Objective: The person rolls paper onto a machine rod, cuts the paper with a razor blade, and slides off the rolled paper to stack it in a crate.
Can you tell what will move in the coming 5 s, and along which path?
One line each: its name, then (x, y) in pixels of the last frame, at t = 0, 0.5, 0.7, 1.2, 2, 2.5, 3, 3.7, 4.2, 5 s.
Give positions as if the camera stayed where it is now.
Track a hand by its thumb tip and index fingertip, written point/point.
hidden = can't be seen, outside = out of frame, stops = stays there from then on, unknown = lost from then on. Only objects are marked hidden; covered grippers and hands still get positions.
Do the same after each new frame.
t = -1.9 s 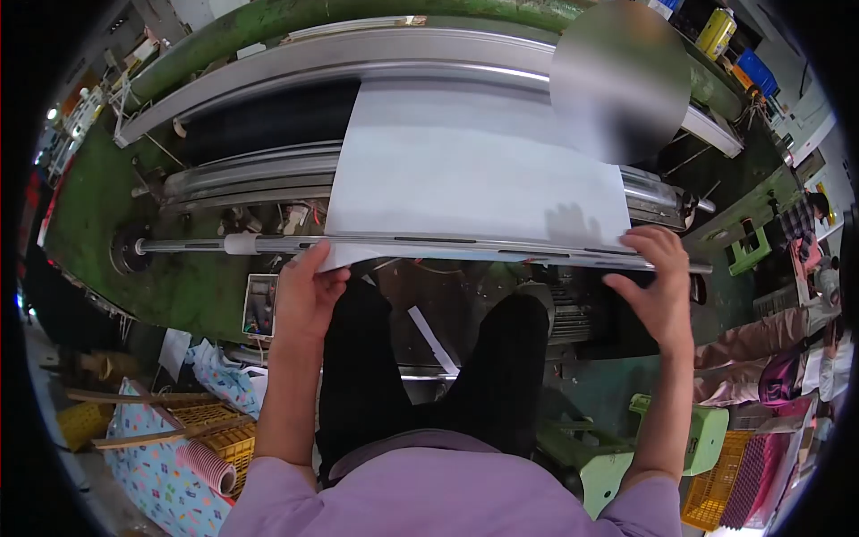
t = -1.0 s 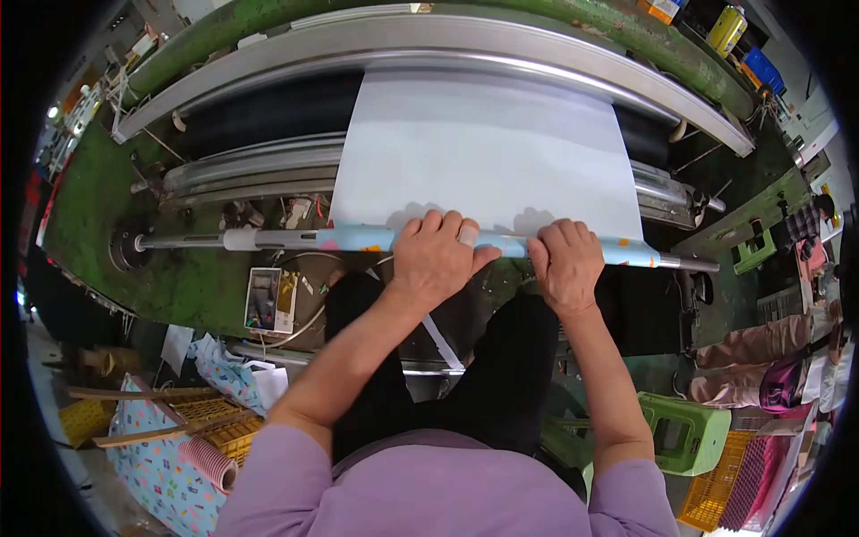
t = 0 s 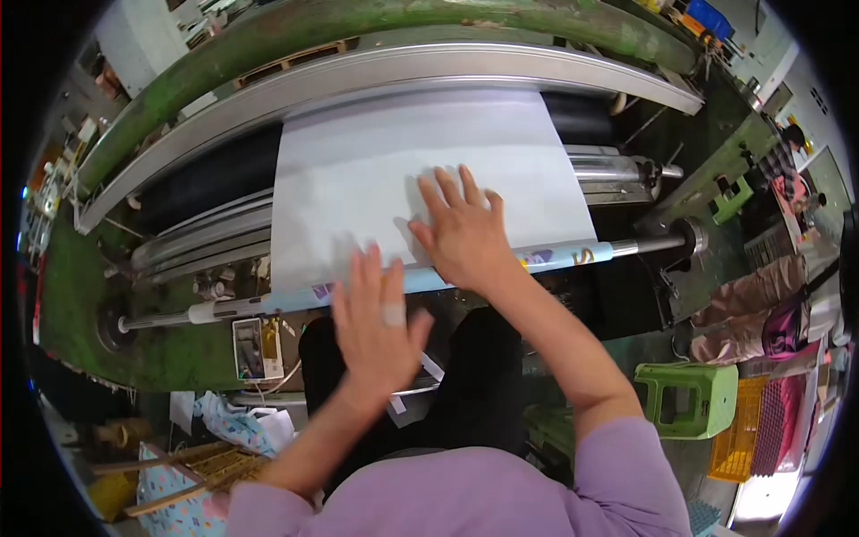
blue patterned wrapping paper roll: (436, 278) (441, 279) (438, 281) (421, 279) (438, 263) (438, 263) (438, 263) (435, 276) (441, 282) (615, 249)
razor blade: hidden outside outside outside (488, 352) (496, 344) (509, 328) (276, 232) (566, 188) outside
metal winding rod: (403, 283) (410, 283) (390, 289) (360, 289) (395, 263) (395, 263) (395, 263) (331, 291) (374, 290) (685, 281)
left hand: (413, 302)/(392, 256) (389, 289)/(358, 238) (423, 295)/(387, 244) (352, 338)/(335, 308) (376, 340)/(377, 335) (375, 338)/(374, 336) (371, 354)/(365, 338) (356, 298)/(344, 281) (352, 293)/(347, 277) (613, 253)/(612, 242)
right hand: (419, 224)/(431, 178) (458, 217)/(483, 172) (469, 233)/(492, 186) outside (496, 359)/(498, 360) (504, 352)/(504, 354) (518, 333)/(519, 336) (281, 229)/(282, 226) (582, 194)/(585, 192) (639, 273)/(634, 292)

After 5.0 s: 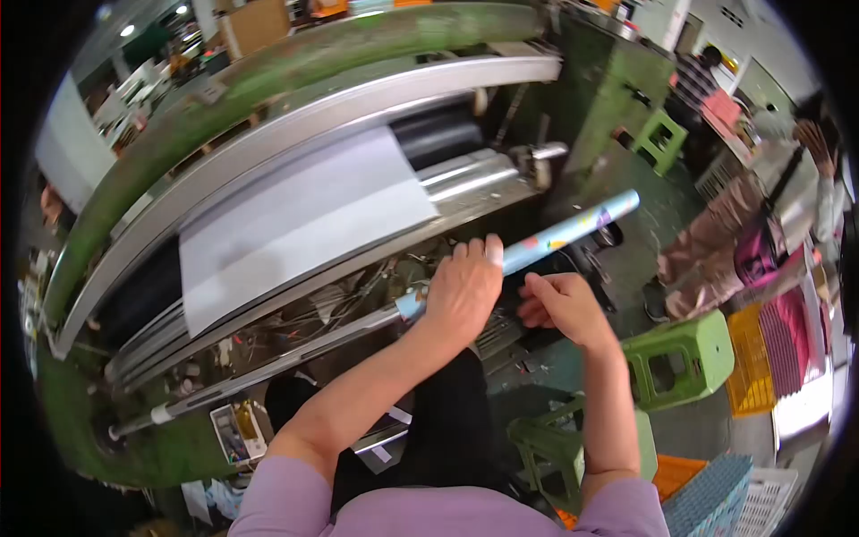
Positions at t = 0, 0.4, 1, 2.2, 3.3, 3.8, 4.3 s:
blue patterned wrapping paper roll: (521, 254) (590, 211) (709, 297) (660, 528) outside outside outside
left hand: (488, 271)/(483, 260) (595, 225)/(593, 209) (659, 338)/(659, 315) (727, 503)/(742, 480) (675, 509)/(673, 506) outside (646, 471)/(651, 454)
right hand: (521, 284)/(527, 304) (593, 208)/(579, 208) (726, 289)/(720, 286) (688, 536)/(687, 534) outside outside outside

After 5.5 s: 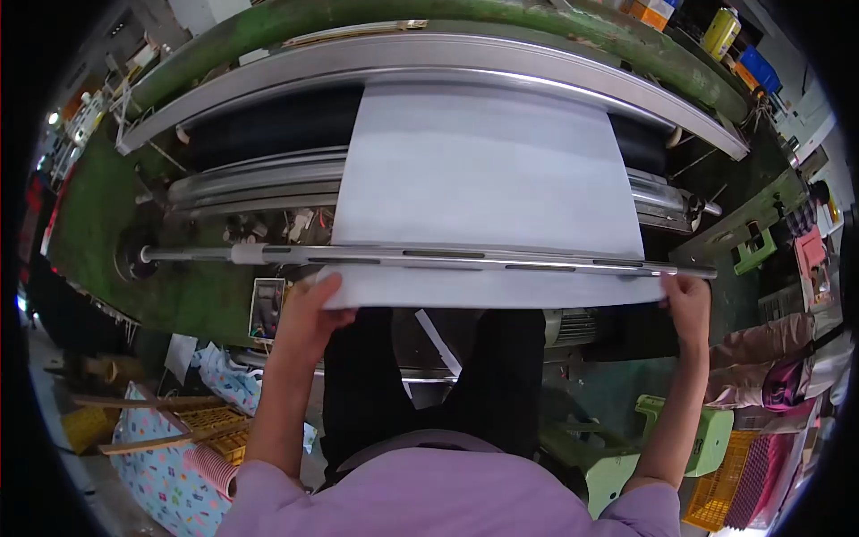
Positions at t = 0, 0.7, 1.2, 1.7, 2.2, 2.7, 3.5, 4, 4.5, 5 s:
blue patterned wrapping paper roll: (494, 285) (485, 253) (487, 262) (488, 269) (495, 266) (486, 267) (490, 253) stops
razor blade: hidden hidden hidden hidden hidden outside (458, 271) (499, 355) (512, 349) (510, 333)
metal winding rod: (429, 258) (429, 258) (422, 252) (452, 256) (478, 255) (441, 255) stops
left hand: (334, 276)/(345, 279) (459, 282)/(459, 250) (469, 253)/(450, 236) (464, 206)/(455, 186) (484, 240)/(473, 183) (480, 233)/(462, 169) (433, 332)/(434, 339) (463, 349)/(466, 352) (431, 332)/(431, 331) (432, 337)/(428, 322)
right hand: (650, 288)/(652, 296) (588, 250)/(589, 245) (541, 238)/(552, 243) (540, 228)/(555, 205) (540, 180)/(565, 148) (573, 75)/(584, 75) (483, 281)/(488, 286) (502, 367)/(503, 368) (518, 356)/(517, 359) (522, 339)/(523, 342)

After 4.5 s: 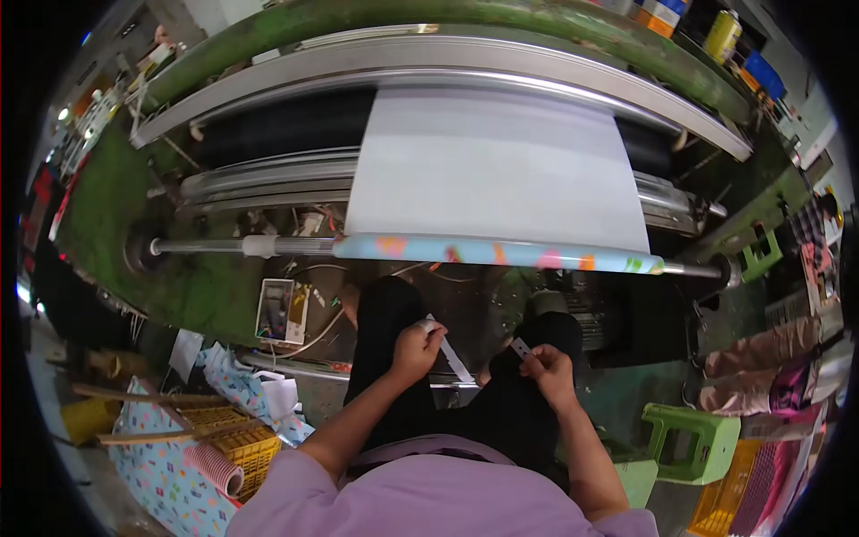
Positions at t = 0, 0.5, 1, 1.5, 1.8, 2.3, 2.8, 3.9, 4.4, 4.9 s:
blue patterned wrapping paper roll: (499, 251) (499, 251) (494, 261) (495, 263) (493, 265) (556, 267) (630, 272) (725, 407) outside outside
razor blade: (521, 349) (519, 328) (356, 180) (450, 129) (523, 99) (642, 68) hidden hidden hidden hidden
metal winding rod: (438, 248) (438, 248) (367, 248) (418, 246) (447, 250) (490, 253) (664, 275) stops
left hand: (440, 331)/(440, 330) (441, 333)/(437, 318) (443, 263)/(430, 235) (432, 260)/(432, 233) (427, 263)/(430, 236) (518, 271)/(523, 248) (622, 273)/(624, 254) (728, 410)/(739, 393) outside outside
right hand: (526, 357)/(525, 360) (531, 336)/(532, 339) (374, 180)/(376, 177) (368, 179)/(367, 178) (438, 185)/(441, 184) (649, 80)/(654, 87) (673, 268)/(669, 286) (755, 409)/(752, 398) outside/(706, 526) unknown

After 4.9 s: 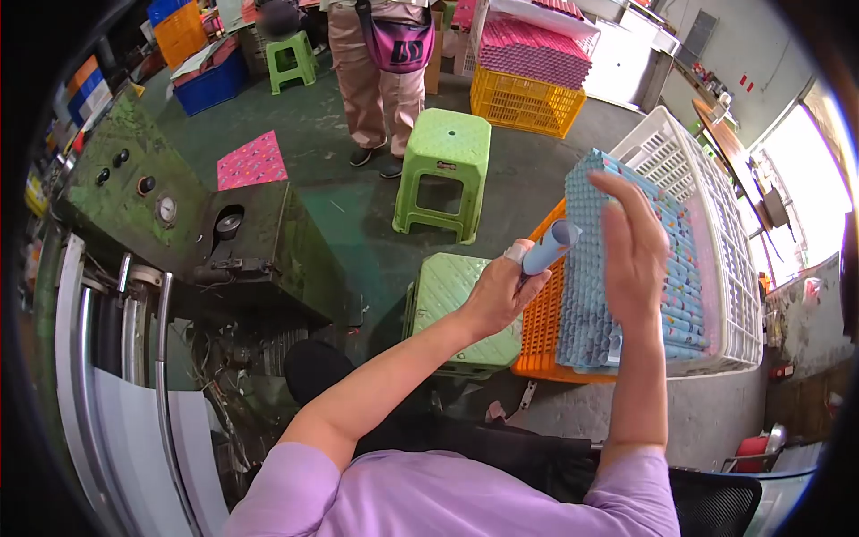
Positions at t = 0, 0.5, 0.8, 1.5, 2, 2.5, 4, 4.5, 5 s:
blue patterned wrapping paper roll: (540, 256) (540, 252) (532, 244) (599, 301) (618, 296) (651, 309) hidden hidden hidden
blue patterned wrapping paper roll: hidden hidden hidden hidden hidden hidden (214, 529) (189, 536) (196, 521)
metal winding rod: (162, 403) (162, 403) (162, 403) (162, 403) (162, 403) (162, 403) (162, 403) (162, 403) outside
left hand: (546, 272)/(538, 260) (547, 270)/(540, 257) (554, 235)/(540, 244) (499, 295)/(497, 293) (552, 272)/(550, 268) (591, 305)/(589, 288) outside outside (210, 530)/(190, 534)
right hand: (616, 199)/(602, 192) (537, 176)/(522, 166) (505, 330)/(512, 292) (582, 293)/(573, 297) (588, 299)/(576, 302) (611, 308)/(612, 300) (166, 402)/(180, 399) (155, 465)/(148, 458) (174, 493)/(164, 484)

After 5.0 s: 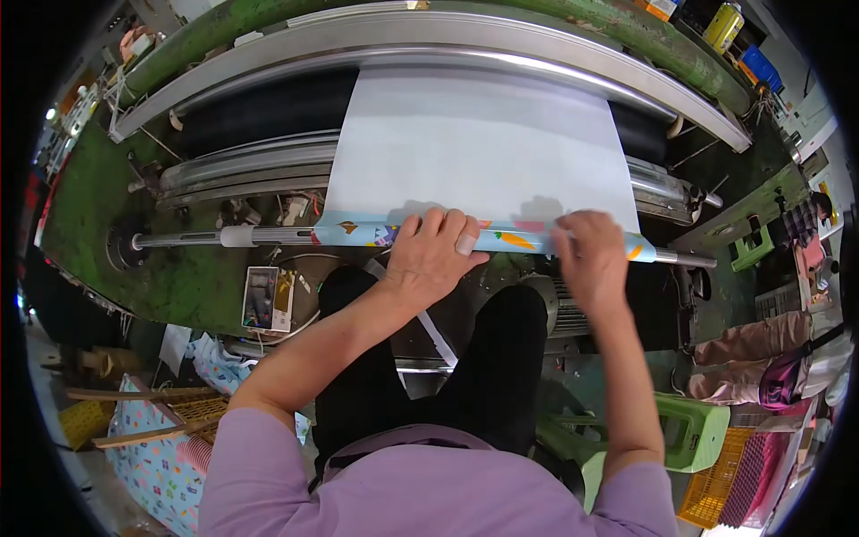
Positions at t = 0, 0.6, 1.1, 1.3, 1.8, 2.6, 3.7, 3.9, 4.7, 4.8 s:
blue patterned wrapping paper roll: (486, 238) (487, 237) (501, 237) (504, 240) (493, 243) (481, 238) (481, 238) (481, 238) (459, 240) (459, 241)
razor blade: hidden hidden hidden hidden outside (424, 184) hidden hidden (334, 166) (336, 166)
metal winding rod: (424, 238) (440, 239) (468, 230) (478, 234) (453, 238) (408, 235) (408, 235) (408, 235) (339, 236) (342, 238)
left hand: (472, 258)/(471, 222) (480, 218)/(463, 215) (469, 169)/(461, 119) (466, 240)/(455, 188) (461, 263)/(434, 207) (396, 277)/(402, 286) (427, 328)/(425, 326) (427, 329)/(425, 326) (420, 254)/(403, 224) (421, 253)/(405, 224)
right hand: (554, 234)/(567, 221) (534, 219)/(552, 225) (502, 201)/(520, 163) (501, 154)/(520, 119) (556, 112)/(574, 88) (446, 187)/(458, 198) (476, 345)/(479, 339) (477, 346)/(479, 342) (352, 165)/(355, 163) (353, 166)/(355, 163)

